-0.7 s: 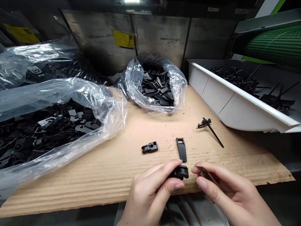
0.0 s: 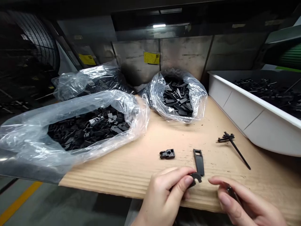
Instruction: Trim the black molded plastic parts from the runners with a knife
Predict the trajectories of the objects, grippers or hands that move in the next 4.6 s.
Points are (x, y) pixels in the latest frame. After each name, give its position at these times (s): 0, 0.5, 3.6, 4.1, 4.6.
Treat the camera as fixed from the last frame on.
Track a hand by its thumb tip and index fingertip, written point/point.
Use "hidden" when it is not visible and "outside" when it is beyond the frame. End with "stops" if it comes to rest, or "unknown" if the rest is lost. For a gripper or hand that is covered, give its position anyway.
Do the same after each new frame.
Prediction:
metal utility knife: (223, 199) (220, 205) (214, 186) (238, 193) (238, 190)
black plastic hook clip: (194, 179) (201, 197) hidden hidden hidden
black plastic hook clip: (167, 154) (167, 154) (203, 186) (202, 182) (191, 175)
left hand: (191, 178)/(199, 177) (196, 177)/(195, 199) (199, 189)/(213, 180) (205, 188)/(215, 181) (199, 181)/(204, 175)

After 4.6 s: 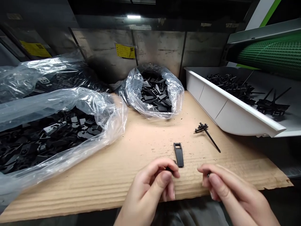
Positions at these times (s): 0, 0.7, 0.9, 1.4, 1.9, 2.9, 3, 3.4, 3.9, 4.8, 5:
metal utility knife: (209, 175) (185, 176) (183, 179) (184, 184) (206, 173) (187, 176) (192, 171) (208, 177) (216, 181) (186, 167) (184, 168)
black plastic hook clip: (168, 171) (171, 175) (171, 178) (174, 181) (173, 173) (174, 178) (174, 181) (175, 184) hidden hidden hidden
black tapered lever with square hole: (179, 154) (179, 154) (179, 154) (179, 154) (179, 154) (179, 154) (179, 154) (179, 154) (179, 154) (174, 168) (174, 168)
left hand: (174, 176)/(179, 169) (175, 179)/(181, 175) (174, 180)/(181, 178) (176, 183)/(183, 181) (176, 179)/(180, 169) (179, 180)/(185, 183) (179, 182)/(185, 189) (174, 190)/(183, 183) (139, 132)/(136, 133) (171, 176)/(176, 176) (169, 177)/(174, 180)
right hand: (210, 181)/(201, 174) (190, 183)/(181, 175) (187, 185)/(182, 192) (188, 186)/(184, 202) (208, 186)/(195, 170) (193, 182)/(185, 170) (195, 179)/(187, 165) (204, 175)/(193, 169) (209, 169)/(198, 172) (191, 169)/(185, 173) (190, 171)/(186, 178)

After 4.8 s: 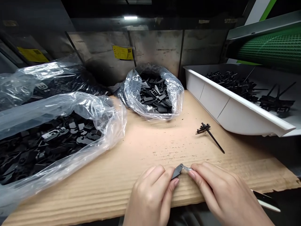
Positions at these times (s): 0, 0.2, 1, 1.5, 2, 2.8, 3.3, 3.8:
metal utility knife: (189, 169) (187, 171) (188, 158) (193, 174) (191, 175) (196, 169) hidden hidden
black tapered lever with square hole: (177, 172) (177, 172) (179, 174) (179, 174) (178, 173) (176, 172) (171, 179) (170, 180)
left hand: (174, 180)/(179, 180) (172, 181)/(177, 185) (172, 184)/(179, 178) (173, 184)/(180, 184) (172, 184)/(179, 182) (167, 178)/(176, 175) (164, 172)/(169, 180) (165, 172)/(170, 183)
right hand: (195, 172)/(188, 176) (193, 174)/(190, 181) (187, 159)/(183, 158) (203, 181)/(193, 181) (203, 179)/(191, 177) (204, 176)/(194, 171) unknown

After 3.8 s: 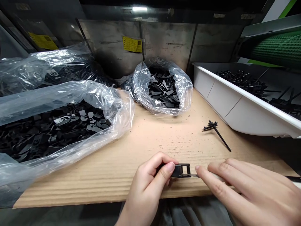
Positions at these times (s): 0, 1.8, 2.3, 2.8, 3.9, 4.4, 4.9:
metal utility knife: hidden hidden (202, 159) hidden (209, 200) (209, 181) (203, 185)
black tapered lever with square hole: (180, 170) (191, 167) (195, 172) (193, 169) (190, 178) (191, 178) (190, 185)
left hand: (173, 163)/(177, 174) (189, 167)/(198, 176) (191, 171)/(200, 181) (191, 169)/(197, 179) (187, 168)/(190, 188) (188, 167)/(193, 187) (186, 170)/(192, 194)

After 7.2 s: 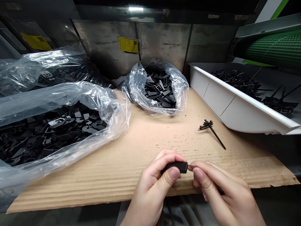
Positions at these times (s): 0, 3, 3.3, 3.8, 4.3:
metal utility knife: (193, 168) (213, 152) (217, 162) (173, 158) (225, 154)
black plastic runner with long sprue: hidden (163, 146) (167, 161) (173, 156) (179, 151)
black plastic hook clip: hidden (183, 142) (187, 176) (157, 146) (158, 144)
black plastic hook clip: hidden (178, 166) (168, 187) (161, 164) (160, 160)
black tapered lever with square hole: hidden (155, 149) (162, 143) (173, 149) (185, 156)
left hand: (178, 167)/(186, 165) (160, 153)/(159, 133) (153, 157)/(151, 134) (158, 169)/(158, 148) (159, 166)/(160, 151)
right hand: (197, 174)/(189, 176) (194, 147)/(184, 147) (187, 162)/(180, 147) (170, 152)/(168, 163) (191, 140)/(194, 146)

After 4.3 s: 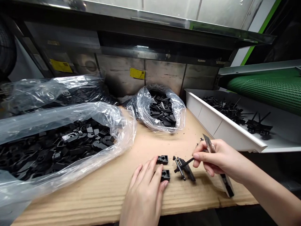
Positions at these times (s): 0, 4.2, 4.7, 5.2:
metal utility knife: (219, 167) hidden (218, 183) hidden
black plastic hook clip: (165, 175) (186, 177) (187, 184) (186, 182)
left hand: (163, 182)/(164, 167) (186, 182)/(194, 172) (192, 187)/(192, 184) (187, 185)/(197, 178)

